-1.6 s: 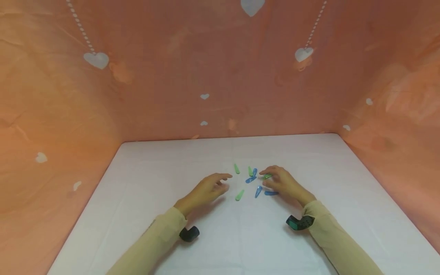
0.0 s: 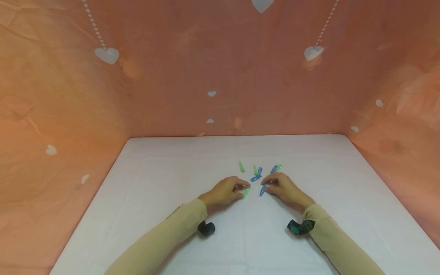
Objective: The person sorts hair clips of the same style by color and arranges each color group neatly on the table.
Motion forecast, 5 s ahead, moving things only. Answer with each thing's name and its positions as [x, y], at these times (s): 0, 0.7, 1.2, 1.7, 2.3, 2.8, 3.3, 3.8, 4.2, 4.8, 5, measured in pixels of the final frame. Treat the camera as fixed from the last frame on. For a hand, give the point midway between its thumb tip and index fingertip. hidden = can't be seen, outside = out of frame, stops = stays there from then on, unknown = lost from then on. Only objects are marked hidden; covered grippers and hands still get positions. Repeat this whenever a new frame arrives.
green snap hair clip: [245, 193] [247, 193] [250, 195] [250, 197] [239, 184] [219, 177] [198, 172] stops
left hand: [244, 191] [245, 193] [245, 195] [246, 198] [241, 183] [218, 176] [198, 170] [195, 171] stops

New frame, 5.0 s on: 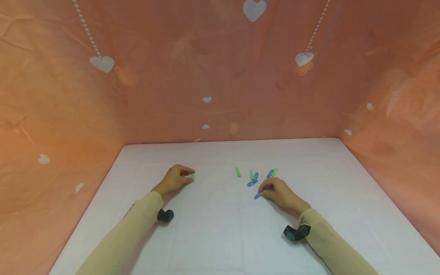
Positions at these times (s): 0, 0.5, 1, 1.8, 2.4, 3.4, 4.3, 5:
green snap hair clip: hidden hidden hidden [268, 180] [268, 181] [255, 173] [235, 174] [215, 170]
right hand: [258, 193] [258, 193] [259, 188] [271, 175] [266, 181] [252, 175] [231, 176] [211, 170]

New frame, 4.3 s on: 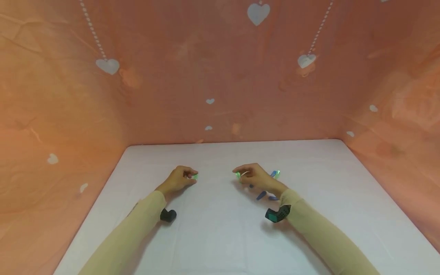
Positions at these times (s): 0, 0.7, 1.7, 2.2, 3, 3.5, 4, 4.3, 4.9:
green snap hair clip: [239, 175] [219, 170] [200, 174] stops
right hand: [235, 176] [215, 171] [197, 176] [197, 175] [197, 176] [197, 176] [198, 172] [202, 171] [211, 170]

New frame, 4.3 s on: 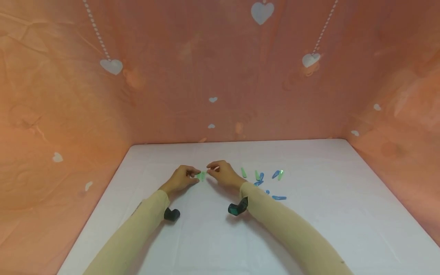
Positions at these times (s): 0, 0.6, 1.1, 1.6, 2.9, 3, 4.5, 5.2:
green snap hair clip: [280, 175] [280, 175] [280, 175] [280, 175] [278, 176] [279, 175] [273, 169] [253, 169]
right hand: [205, 170] [214, 169] [225, 169] [240, 172] [276, 173] [276, 174] [269, 169] [249, 169]

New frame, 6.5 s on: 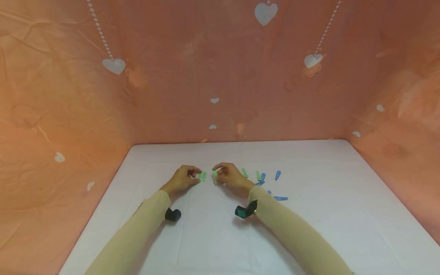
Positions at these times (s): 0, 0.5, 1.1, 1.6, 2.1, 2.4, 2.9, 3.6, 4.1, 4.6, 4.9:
right hand: [212, 175] [205, 175] [206, 175] [205, 176] [205, 175] [206, 175] [206, 175] [216, 171] [231, 168] [241, 168] [243, 173]

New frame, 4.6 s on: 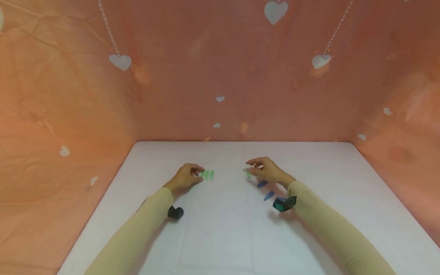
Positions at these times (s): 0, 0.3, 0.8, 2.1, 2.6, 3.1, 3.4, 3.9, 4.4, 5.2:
green snap hair clip: [248, 176] [248, 176] [248, 174] [242, 173] [239, 168] [231, 170] [224, 173] [217, 175] stops
right hand: [246, 168] [247, 173] [245, 174] [242, 173] [236, 165] [228, 170] [221, 173] [214, 173] stops

